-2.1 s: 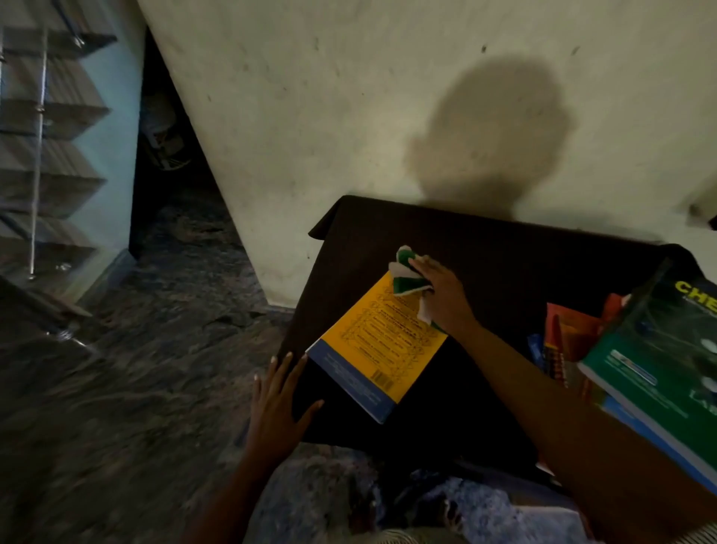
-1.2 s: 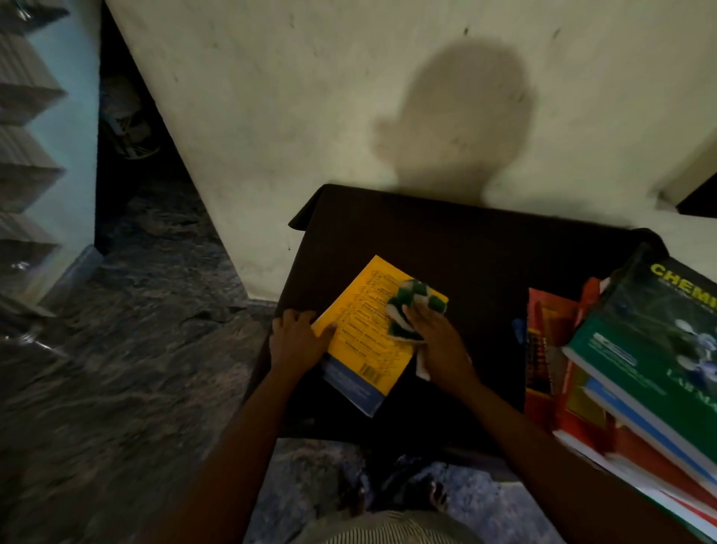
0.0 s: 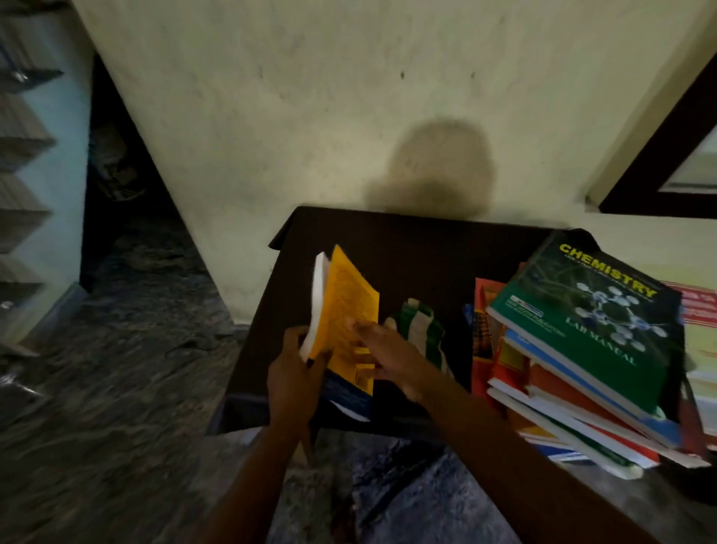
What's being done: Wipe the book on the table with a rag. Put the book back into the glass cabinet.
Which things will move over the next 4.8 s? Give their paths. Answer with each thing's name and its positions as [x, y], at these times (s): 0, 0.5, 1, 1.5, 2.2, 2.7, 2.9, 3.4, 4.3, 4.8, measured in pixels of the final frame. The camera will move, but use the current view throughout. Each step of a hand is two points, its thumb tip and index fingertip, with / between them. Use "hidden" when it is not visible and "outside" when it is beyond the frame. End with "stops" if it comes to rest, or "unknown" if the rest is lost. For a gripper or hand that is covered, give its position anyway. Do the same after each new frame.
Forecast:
yellow and blue law book: [345, 331] [469, 442] outside outside outside outside outside hidden outside outside
green Chemistry lab manual: [592, 316] [592, 316] [592, 316] [592, 316] [601, 317] outside outside outside outside outside
left hand: [329, 344]/[313, 327] [403, 425]/[395, 406] outside [689, 413]/[654, 354] [594, 324]/[564, 285] outside outside outside outside outside
right hand: [343, 320]/[346, 326] [480, 395]/[464, 385] outside/[710, 477] outside outside outside outside unknown

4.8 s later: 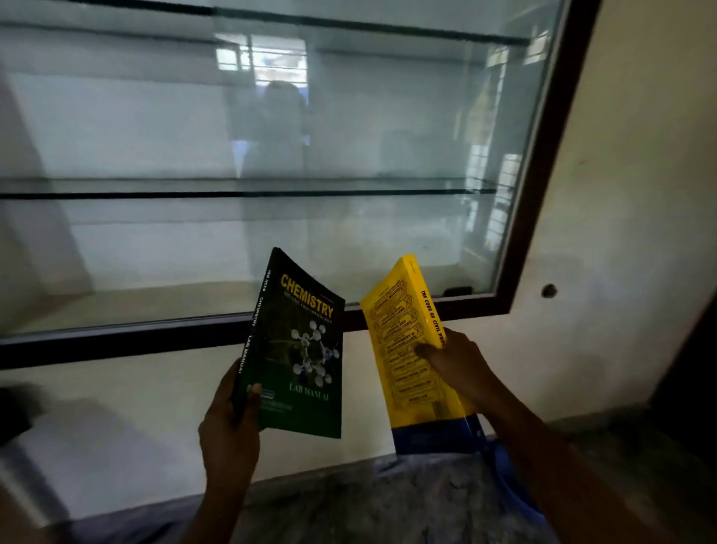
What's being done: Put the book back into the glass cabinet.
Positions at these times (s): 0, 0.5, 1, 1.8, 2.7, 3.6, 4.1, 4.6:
yellow and blue law book: [417, 359] [239, 344] [115, 280] [61, 300] [80, 283] hidden hidden hidden
green Chemistry lab manual: [297, 348] [118, 375] [79, 322] [66, 358] [66, 358] hidden hidden hidden
sliding glass cabinet pane: [370, 146] [370, 146] [370, 146] [370, 146] [370, 146] [417, 178] [384, 180] [378, 173]
left hand: [249, 388]/[238, 358] [50, 439]/[44, 420] [18, 351]/[8, 342] outside [272, 282]/[277, 259] [425, 258]/[447, 235] [391, 257]/[412, 236] [395, 264]/[411, 250]
right hand: [410, 342]/[409, 339] [239, 329]/[237, 330] [130, 275]/[131, 279] [38, 328]/[59, 308] [299, 262]/[305, 252] [458, 259]/[477, 263] [428, 256]/[450, 263] [430, 267]/[444, 268]

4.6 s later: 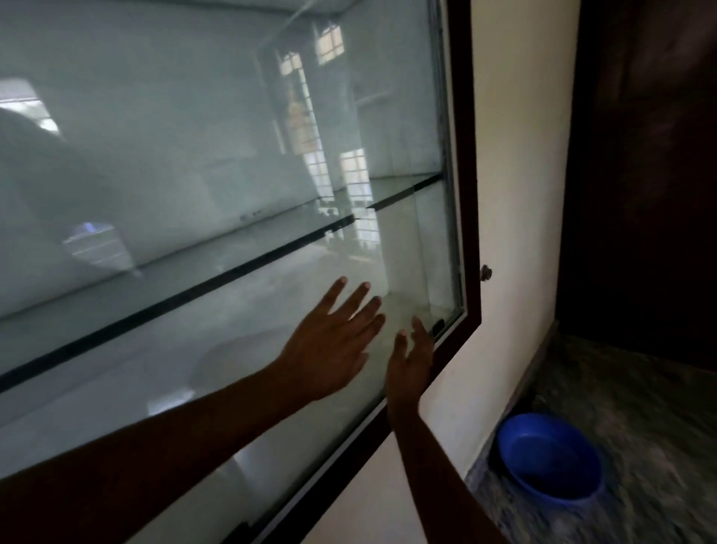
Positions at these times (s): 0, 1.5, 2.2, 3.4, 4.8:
sliding glass cabinet pane: [247, 213] [260, 210] outside stops
sliding glass cabinet pane: [297, 213] [297, 213] [331, 216] [286, 217] [163, 303]
left hand: [357, 353]/[367, 317] [436, 291]/[446, 262] [415, 302]/[430, 254] [420, 294]/[403, 270] unknown
right hand: [404, 325]/[417, 314] [437, 297]/[445, 279] [418, 291]/[434, 281] [421, 310]/[418, 296] unknown

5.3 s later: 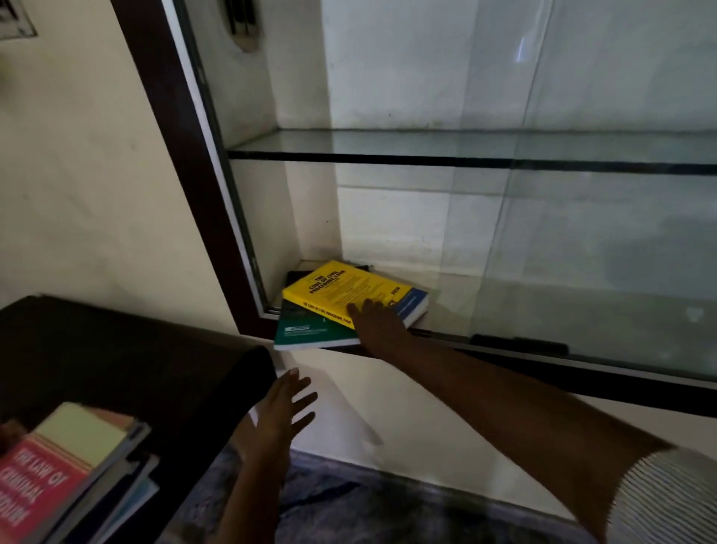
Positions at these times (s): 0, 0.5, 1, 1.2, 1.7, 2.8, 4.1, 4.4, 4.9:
yellow and blue law book: [354, 295] [352, 274] [541, 399] outside hidden outside hidden hidden hidden
green Chemistry lab manual: [311, 325] [322, 316] [387, 399] [542, 477] outside outside hidden outside outside
left hand: [294, 374]/[298, 370] [301, 320]/[302, 329] [348, 424]/[347, 395] [510, 494]/[506, 449] outside outside unknown
right hand: [362, 338]/[355, 304] [380, 265]/[375, 237] [585, 384]/[576, 330] outside unknown

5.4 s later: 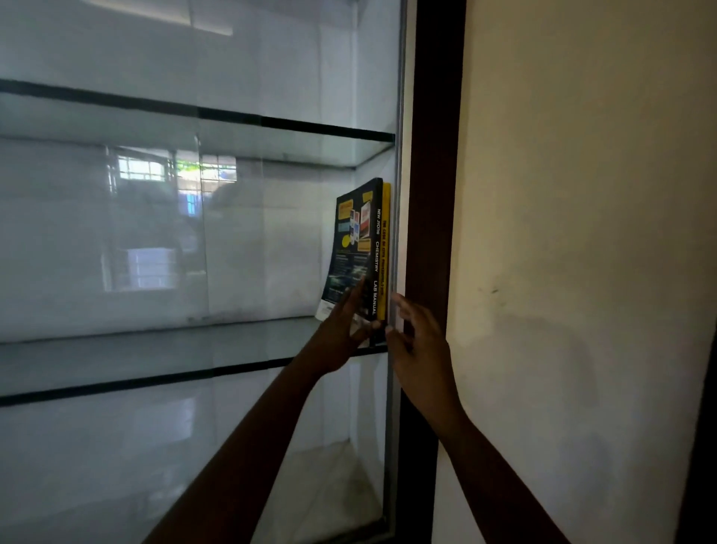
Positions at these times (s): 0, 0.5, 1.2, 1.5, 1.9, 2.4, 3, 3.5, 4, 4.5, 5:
sliding glass cabinet pane: [101, 258] [101, 258] outside outside outside outside outside stops
sliding glass cabinet pane: [140, 258] [140, 258] [140, 258] [140, 258] [140, 258] [79, 349] outside outside outside stops
left hand: [383, 322]/[367, 275] [146, 464]/[98, 417] [76, 479]/outside outside [10, 500]/outside [111, 477]/[13, 486] [111, 485]/[26, 484] [78, 485]/outside outside unknown
right hand: [387, 328]/[390, 292] [245, 414]/[233, 379] [188, 456]/[207, 382] [109, 473]/[120, 393] [100, 451]/[91, 403] [215, 442]/[210, 416] [148, 454]/[143, 426] [22, 477]/[22, 452] outside unknown

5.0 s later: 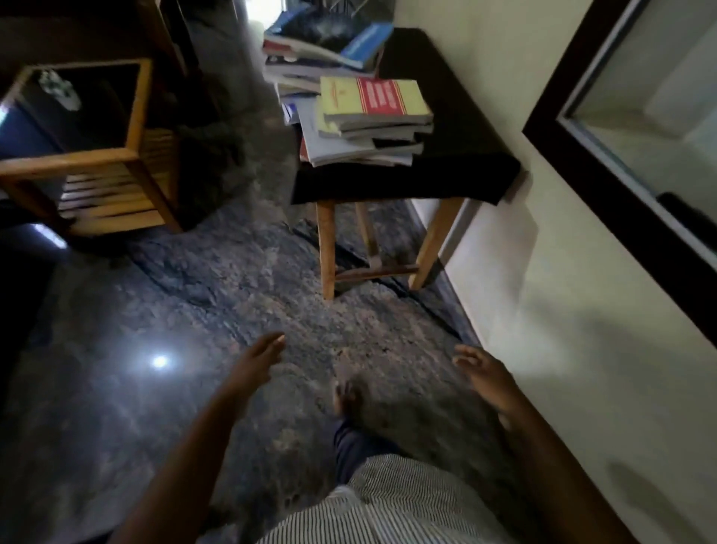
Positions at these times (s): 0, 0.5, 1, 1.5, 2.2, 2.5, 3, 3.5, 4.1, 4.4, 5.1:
blue Engineering Chemistry book: [330, 34] [330, 34] [339, 39] [339, 54] [335, 76] [345, 89] [380, 18] outside outside hidden hidden
yellow and red Business Statistics book: hidden [280, 35] [280, 35] [280, 35] [306, 36] [315, 37] [314, 16] outside [407, 262] outside hidden
left hand: [282, 339]/[288, 332] [267, 98]/[273, 96] [239, 21]/[250, 33] [274, 9]/[282, 22] [314, 15]/[310, 25] [325, 12]/[320, 20] outside outside [393, 201]/[389, 181] outside unknown
right hand: [457, 363]/[455, 353] [323, 72]/[318, 61] outside [269, 36]/[281, 14] [276, 3]/[314, 18] [298, 27]/[330, 23] outside outside unknown

